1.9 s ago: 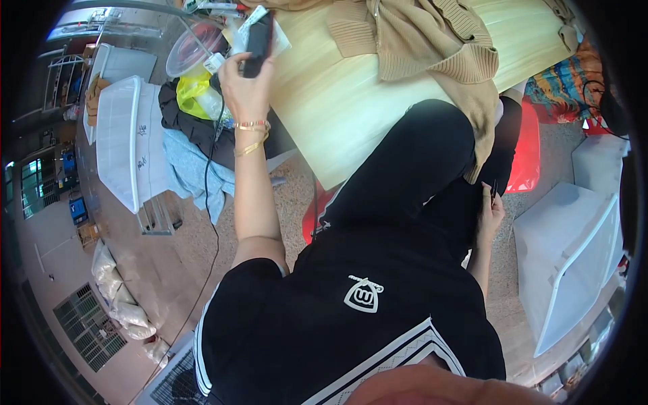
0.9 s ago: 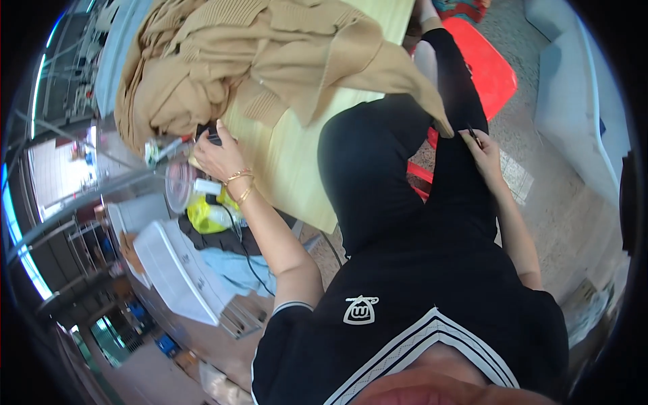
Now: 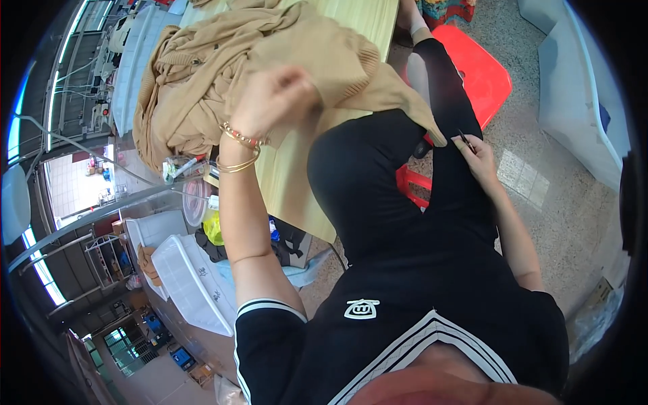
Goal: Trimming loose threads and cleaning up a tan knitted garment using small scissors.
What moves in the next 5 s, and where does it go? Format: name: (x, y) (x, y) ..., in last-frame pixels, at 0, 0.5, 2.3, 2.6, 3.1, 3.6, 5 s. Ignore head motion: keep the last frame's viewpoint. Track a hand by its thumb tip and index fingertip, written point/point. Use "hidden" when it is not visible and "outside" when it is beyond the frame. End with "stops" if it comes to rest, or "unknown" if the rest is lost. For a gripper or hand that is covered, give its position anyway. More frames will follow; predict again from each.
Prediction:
tan knitted cardigan with buttons: (329, 66) (327, 81) (338, 141) (344, 137) (348, 139) (348, 137) (334, 131)
small metal thread scissors: (466, 142) (470, 140) (359, 152) (360, 149) (374, 156) (374, 154) (335, 143)
left hand: (306, 82)/(303, 80) (259, 102)/(249, 103) (344, 179)/(303, 158) (330, 179)/(322, 156) (302, 165)/(303, 143) (299, 164)/(312, 149) (302, 160)/(306, 146)
right hand: (456, 142)/(453, 139) (459, 140)/(455, 139) (351, 172)/(330, 166) (350, 171)/(330, 165) (361, 164)/(339, 156) (360, 167)/(339, 153) (319, 163)/(306, 149)

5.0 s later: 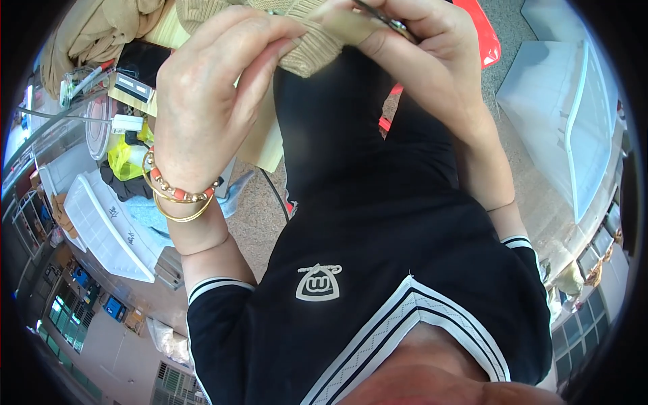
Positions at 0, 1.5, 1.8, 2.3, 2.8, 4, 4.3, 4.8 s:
tan knitted cardigan with buttons: (309, 25) (319, 35) (314, 35) (317, 36) (317, 24) (314, 22) (320, 18) (317, 14)
small metal thread scissors: (387, 19) (381, 25) (378, 36) (378, 37) (367, 33) (380, 34) (378, 39) (361, 38)
left hand: (271, 45)/(288, 23) (300, 81)/(290, 35) (314, 95)/(296, 35) (315, 85)/(309, 33) (319, 77)/(263, 9) (320, 65)/(281, 14) (314, 68)/(279, 14) (314, 61)/(278, 10)
right hand: (333, 46)/(319, 12) (380, 55)/outside (377, 64)/(345, 9) (383, 64)/(346, 19) (383, 65)/(344, 27) (389, 69)/(349, 20) (378, 77)/(349, 24) (377, 65)/(350, 19)

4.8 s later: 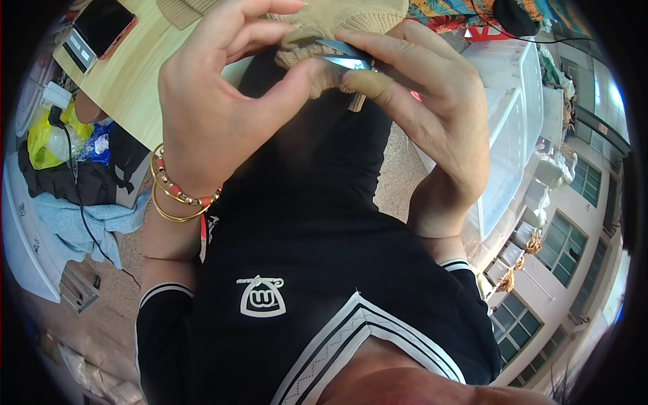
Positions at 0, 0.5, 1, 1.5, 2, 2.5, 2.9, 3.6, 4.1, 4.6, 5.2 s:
tan knitted cardigan with buttons: (329, 22) (330, 20) (336, 20) (353, 25) (351, 25) (344, 25) (350, 21) (330, 37) (323, 61) (328, 57) (304, 62)
small metal thread scissors: (356, 58) (364, 54) (370, 55) (372, 58) (371, 57) (368, 57) (370, 58) (350, 121) (371, 134) (342, 105) (361, 62)
left hand: (302, 65)/(297, 3) (317, 59)/outside (316, 60)/(324, 1) (328, 60)/(343, 3) (323, 63)/(344, 3) (321, 63)/(344, 2) (320, 63)/(343, 5) (301, 123)/(310, 108) (269, 94)/(251, 50) (278, 66)/(273, 32) (257, 42)/(256, 34)
right hand: (362, 86)/(353, 38) (368, 79)/(359, 39) (365, 84)/(352, 44) (370, 79)/(363, 42) (369, 78)/(360, 38) (365, 83)/(343, 33) (367, 76)/(353, 45) (349, 138)/(334, 100) (358, 151)/(351, 111) (334, 125)/(327, 81) (353, 82)/(349, 32)

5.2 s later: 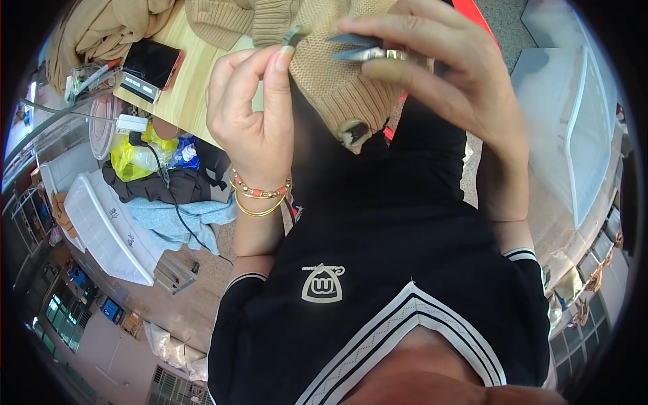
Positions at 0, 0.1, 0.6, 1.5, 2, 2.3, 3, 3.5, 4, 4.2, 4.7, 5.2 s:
tan knitted cardigan with buttons: (334, 61) (338, 62) (337, 74) (349, 73) (349, 70) (336, 64) (331, 68) (332, 65) (346, 68) (343, 73) stops
small metal thread scissors: (377, 50) (368, 27) (349, 30) (376, 16) (393, 20) (372, 13) (377, 25) (382, 38) (408, 34) (375, 29) (364, 15) (352, 32)
left hand: (283, 56)/(279, 49) (285, 57)/(280, 49) (314, 76)/(289, 48) (294, 69)/(291, 58) (277, 58)/(283, 34) (275, 60)/(298, 34) (271, 50)/(279, 38) (271, 40)/(269, 29) (284, 47)/(290, 33) (289, 46)/(288, 34) (282, 45)/(279, 31) (287, 45)/(278, 33)
right hand: (378, 71)/(351, 24) (376, 53)/(352, 4) (338, 66)/(314, 32) (323, 27)/(315, 22) (347, 25)/(313, 21) (337, 24)/(317, 22) (339, 50)/(342, 30) (357, 61)/(350, 40) (390, 67)/(376, 23) (373, 61)/(348, 9) (357, 19)/outside (359, 50)/(333, 16)

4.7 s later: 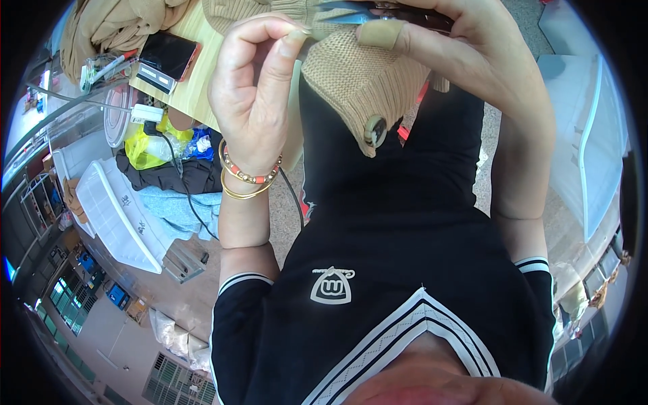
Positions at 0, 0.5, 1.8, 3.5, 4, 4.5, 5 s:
small metal thread scissors: (373, 13) (360, 30) (358, 36) (362, 32) (358, 33) (359, 33) (348, 32)
left hand: (294, 43)/(290, 29) (298, 43)/(289, 31) (285, 37)/(283, 25) (304, 49)/(292, 16) (297, 36)/(296, 27) (307, 39)/(308, 20) (284, 35)/(282, 27)
right hand: (365, 18)/outside (367, 48)/(342, 15) (365, 51)/(339, 22) (363, 47)/(332, 21) (364, 47)/(330, 23) (364, 49)/(328, 21) (360, 46)/(332, 22)

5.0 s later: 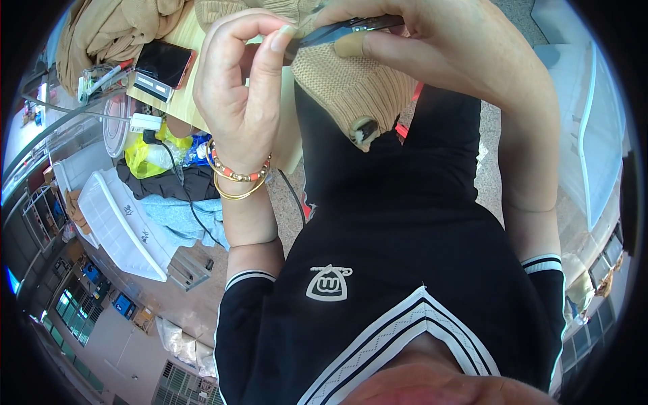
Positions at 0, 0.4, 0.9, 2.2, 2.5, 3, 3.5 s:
tan knitted cardigan with buttons: (349, 73) (351, 74) (358, 81) outside outside outside outside
small metal thread scissors: (346, 29) (342, 27) (365, 51) (354, 95) (363, 104) (379, 121) (376, 120)
left hand: (282, 35)/(279, 27) (277, 34)/(279, 24) (234, 33)/(234, 16) (283, 36)/(288, 18) (280, 55)/(278, 32) (292, 95)/(278, 69) (290, 100)/(270, 72)
right hand: (359, 43)/(329, 21) (358, 45)/(358, 28) (380, 66)/(349, 35) (370, 114)/(339, 79) (374, 121)/(344, 92) (383, 143)/(358, 122) (380, 143)/(356, 121)

